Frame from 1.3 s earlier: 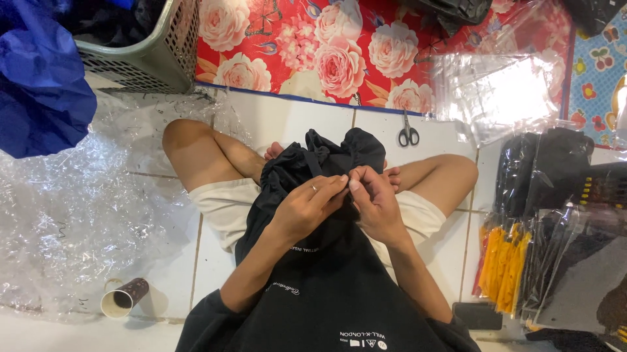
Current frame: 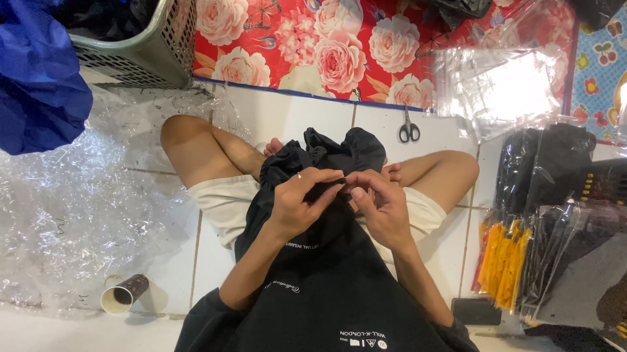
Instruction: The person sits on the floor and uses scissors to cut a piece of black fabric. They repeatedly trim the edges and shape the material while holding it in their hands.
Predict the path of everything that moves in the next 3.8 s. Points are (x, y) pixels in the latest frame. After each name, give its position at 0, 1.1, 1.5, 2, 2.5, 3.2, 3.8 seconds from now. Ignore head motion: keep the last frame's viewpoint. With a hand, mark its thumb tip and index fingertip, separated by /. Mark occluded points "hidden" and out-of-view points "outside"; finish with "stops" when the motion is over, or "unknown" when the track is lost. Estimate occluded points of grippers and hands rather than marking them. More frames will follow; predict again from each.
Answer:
black-handled scissors: (409, 126) (409, 126) (409, 126) (405, 129) (404, 137) (370, 192) (362, 188)
left hand: (339, 185)/(339, 173) (344, 187)/(341, 188) (337, 179)/(337, 186) (330, 174)/(334, 185) (327, 174)/(332, 189) (333, 175)/(335, 189) (336, 175)/(337, 187)
right hand: (352, 189)/(345, 181) (347, 182)/(351, 185) (405, 125)/(404, 121) (399, 136)/(407, 130) (403, 145)/(413, 142) (371, 201)/(376, 167) (370, 197)/(371, 173)

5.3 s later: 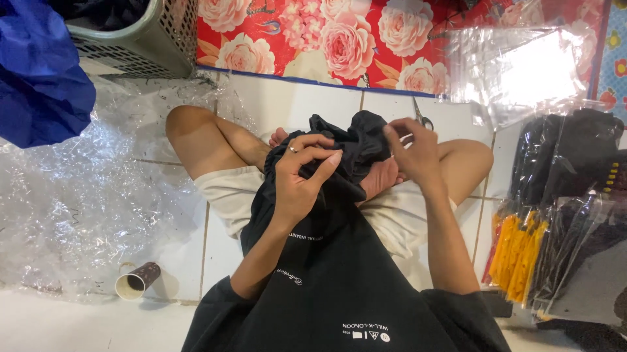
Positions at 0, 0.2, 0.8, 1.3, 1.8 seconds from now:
black gathered fabric: (331, 152) (332, 149) (332, 158) (335, 159) (341, 165)
left hand: (339, 154)/(340, 153) (341, 158)/(340, 158) (336, 165)/(345, 178) (339, 166)/(347, 177) (329, 184)/(330, 184)
right hand: (387, 129)/(388, 127) (348, 184)/(352, 162) (372, 165)/(361, 176) (375, 165)/(364, 175) (416, 149)/(406, 163)

